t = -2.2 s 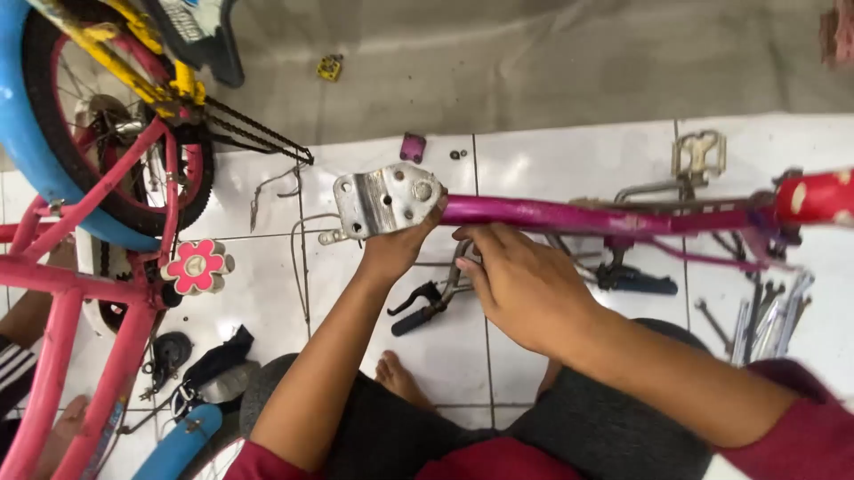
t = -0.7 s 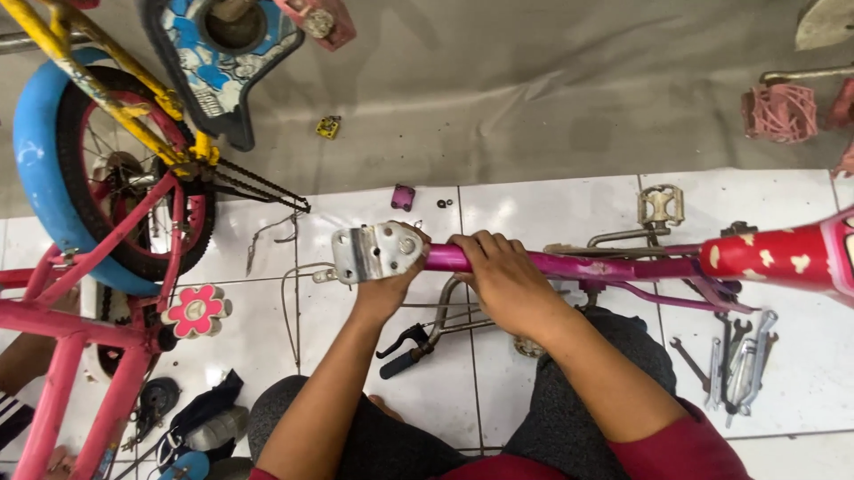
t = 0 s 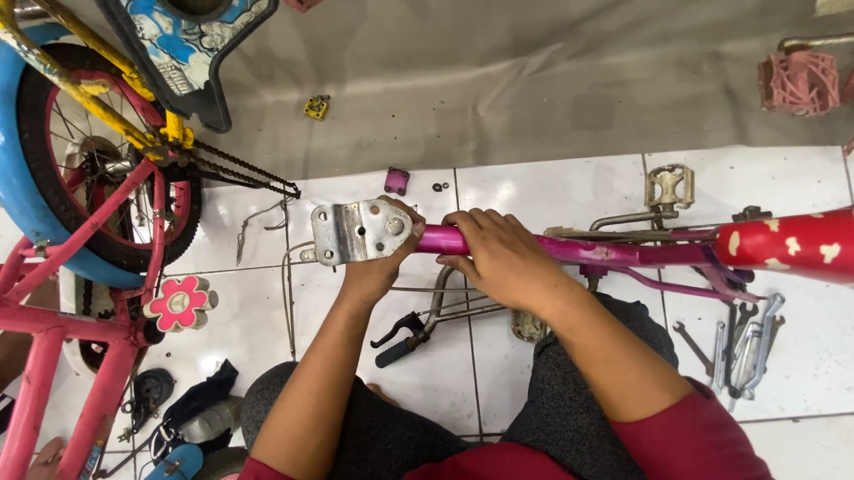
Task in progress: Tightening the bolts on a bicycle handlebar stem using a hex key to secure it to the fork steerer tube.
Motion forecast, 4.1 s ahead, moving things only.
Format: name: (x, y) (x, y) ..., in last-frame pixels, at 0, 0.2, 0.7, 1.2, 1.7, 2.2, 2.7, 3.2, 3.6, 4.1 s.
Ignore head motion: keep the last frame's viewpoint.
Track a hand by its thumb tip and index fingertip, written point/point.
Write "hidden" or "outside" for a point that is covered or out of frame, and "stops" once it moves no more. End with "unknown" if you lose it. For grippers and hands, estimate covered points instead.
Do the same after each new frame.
magenta bicycle frame: (560, 249) (558, 248) (540, 245) (568, 244) (583, 248) (593, 241) (510, 241) (477, 244) (470, 243) (487, 236)
left hand: (424, 227)/(422, 225) (421, 225)/(420, 222) (422, 234)/(408, 237) (415, 225)/(402, 236) (424, 241)/(414, 244) (431, 239)/(415, 236) (423, 249)/(408, 257) (424, 257)/(404, 259) (417, 265)/(399, 261) (421, 256)/(401, 252)
right hand: (453, 257)/(454, 222) (451, 258)/(448, 221) (479, 184)/(472, 129) (477, 229)/(471, 203) (477, 228)/(466, 220) (455, 206)/(443, 198) (426, 192)/(410, 161) (403, 205)/(385, 197) (401, 201)/(389, 194) (425, 185)/(407, 173)

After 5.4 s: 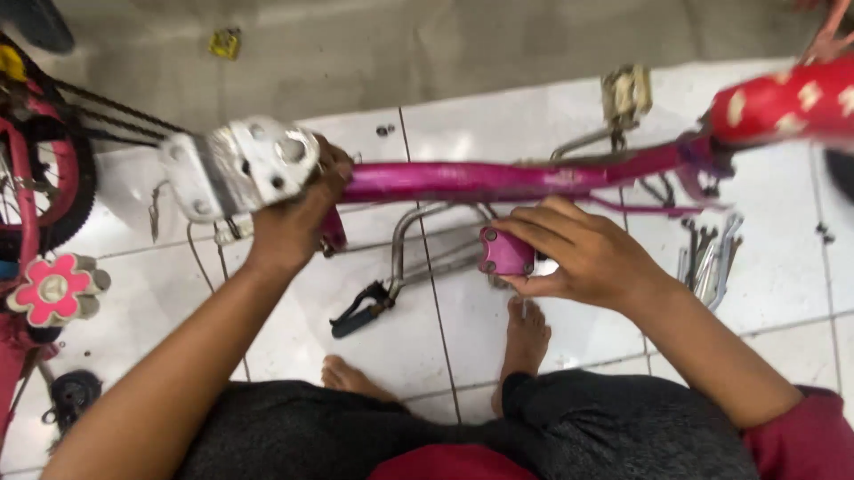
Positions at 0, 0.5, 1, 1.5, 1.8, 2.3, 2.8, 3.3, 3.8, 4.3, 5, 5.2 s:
magenta bicycle frame: (520, 180) (483, 170) (483, 167) (488, 160) (493, 155) (480, 161) (472, 152) (468, 163) (479, 151) (491, 162) stops
purple stem clamp cap: (507, 252) (451, 296) (453, 288) (458, 279) stops
left hand: (353, 173)/(341, 180) (319, 151)/(301, 140) (314, 150)/(295, 140) (327, 156)/(314, 153) (349, 156)/(325, 159) (358, 176)/(346, 179) (370, 195)/(344, 189) (361, 201)/(338, 195) (356, 137)/(343, 132) (324, 153)/(307, 145) (315, 158)/(292, 143) (314, 151)/(291, 132)
right hand: (507, 269)/(500, 226) (461, 313)/(447, 283) (459, 303)/(447, 276) (447, 246)/(452, 244) (439, 114)/(429, 120) (412, 142)/(402, 117) (398, 143)/(389, 125) (400, 97)/(397, 102) (466, 118)/(443, 111) (512, 234)/(487, 233) (454, 254)/(460, 275) (472, 241)/(453, 252)

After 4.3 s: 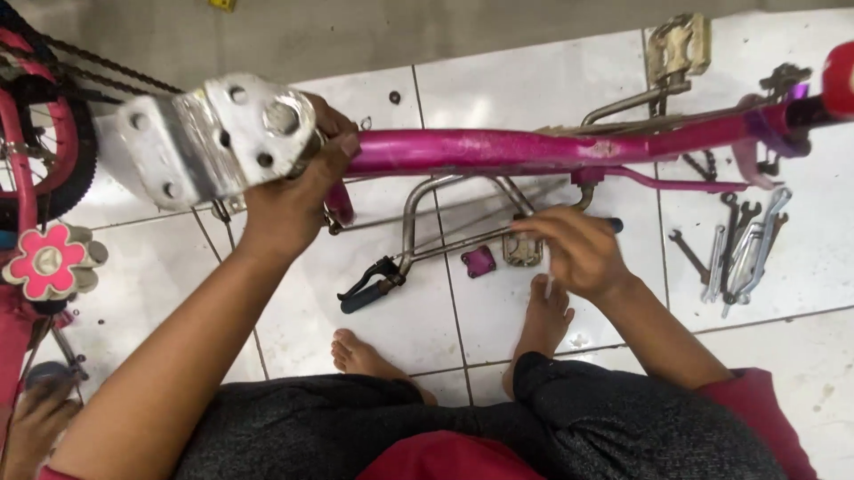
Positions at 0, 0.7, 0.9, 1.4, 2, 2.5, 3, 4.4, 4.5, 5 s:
magenta bicycle frame: (534, 151) (518, 158) (520, 156) (519, 147) (527, 155) (540, 152) (547, 160) (548, 161) (547, 163) (544, 172)
metal handlebar with blue grips: (460, 180) (456, 186) (460, 184) (480, 201) (497, 212) (509, 201) (479, 196) (397, 166) (400, 166) (439, 108)
left hand: (351, 138)/(332, 129) (340, 143)/(316, 127) (339, 136)/(315, 115) (337, 131)/(319, 115) (351, 153)/(325, 135) (357, 151)/(337, 130) (381, 166)/(353, 132) (347, 203)/(342, 202) (329, 210)/(324, 231) (406, 204)/(370, 111)
right hand: (546, 225)/(518, 223) (477, 241)/(482, 262) (496, 228)/(476, 239) (505, 251)/(493, 261) (536, 273)/(529, 287) (559, 277)/(558, 306) (583, 276)/(589, 308) (512, 109)/(541, 150) (511, 109)/(545, 149) (524, 112)/(540, 147)

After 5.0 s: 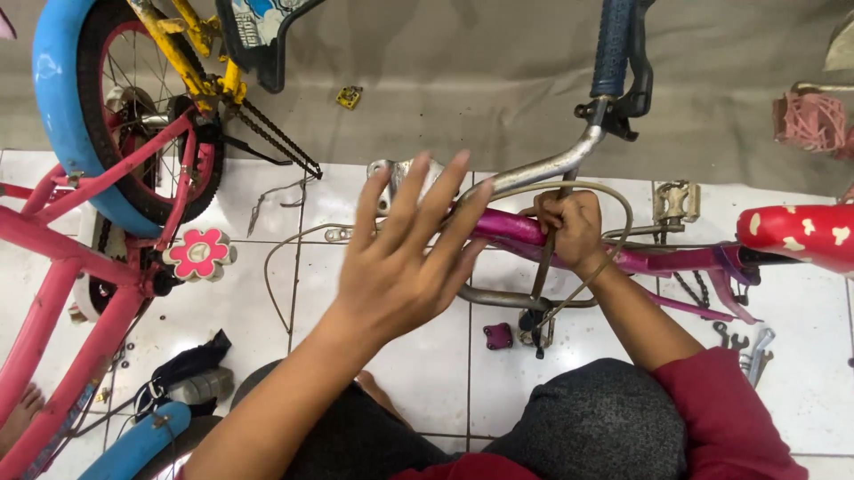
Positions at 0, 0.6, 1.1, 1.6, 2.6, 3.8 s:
metal handlebar with blue grips: (491, 189) (461, 225) (452, 230) (479, 220) (384, 196) (397, 185)
left hand: (484, 235)/(486, 177) (322, 250)/(339, 242) (351, 208)/(370, 181) (350, 216)/(368, 194) (387, 228)/(345, 197) (408, 182)/(374, 167)
right hand: (555, 203)/(563, 229) (550, 201)/(569, 235) (543, 203)/(562, 240) (615, 174)/(628, 203) (481, 141)/(512, 161) (450, 136)/(451, 181)

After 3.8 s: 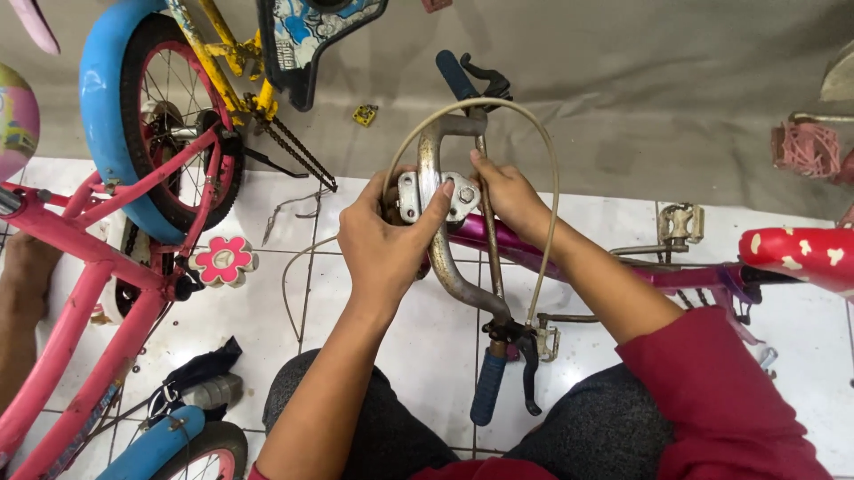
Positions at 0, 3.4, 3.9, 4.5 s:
magenta bicycle frame: (567, 267) (519, 257) (551, 226) (540, 234)
metal handlebar with blue grips: (431, 193) (332, 183) (401, 148) (382, 174)
left hand: (452, 189)/(417, 176) (340, 197)/(327, 181) (414, 168)/(387, 151) (399, 198)/(373, 178)
right hand: (476, 149)/(476, 190) (562, 232)/(565, 230) (509, 168)/(508, 169) (466, 192)/(456, 177)

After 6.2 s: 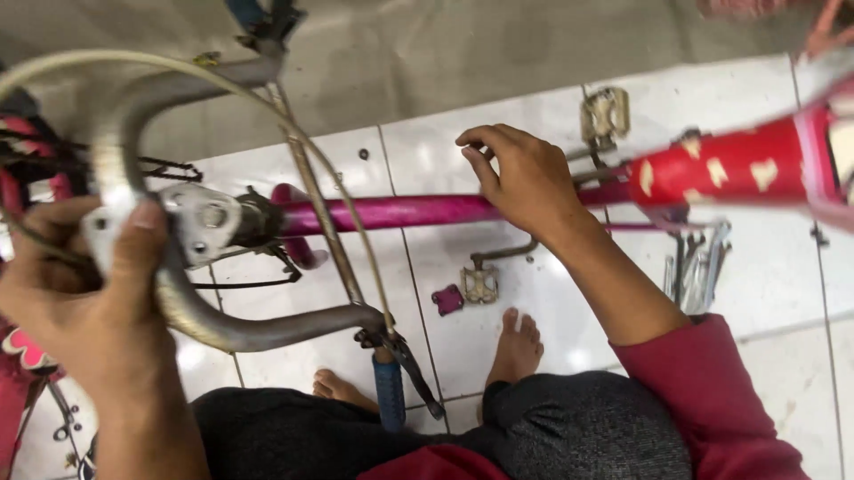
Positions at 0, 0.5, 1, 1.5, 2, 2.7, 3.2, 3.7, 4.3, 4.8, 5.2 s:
magenta bicycle frame: (460, 208) (467, 212) (474, 215) (479, 249) (425, 269) (425, 269) (425, 269) (465, 275) (463, 248) (455, 250) (448, 257)
metal handlebar with blue grips: (127, 200) (134, 249) (140, 297) (118, 263) (156, 251) (150, 231) (105, 273) (116, 244) (82, 230) (123, 297) (135, 310)
right hand: (472, 153)/(466, 144) (531, 273)/(527, 255) (478, 303)/(467, 291) (303, 354)/(297, 261) (277, 348)/(207, 340) (287, 354)/(192, 349) (223, 397)/(145, 306) (191, 381)/(99, 280) (467, 333)/(456, 323) (453, 315)/(435, 291) (446, 316)/(437, 289)

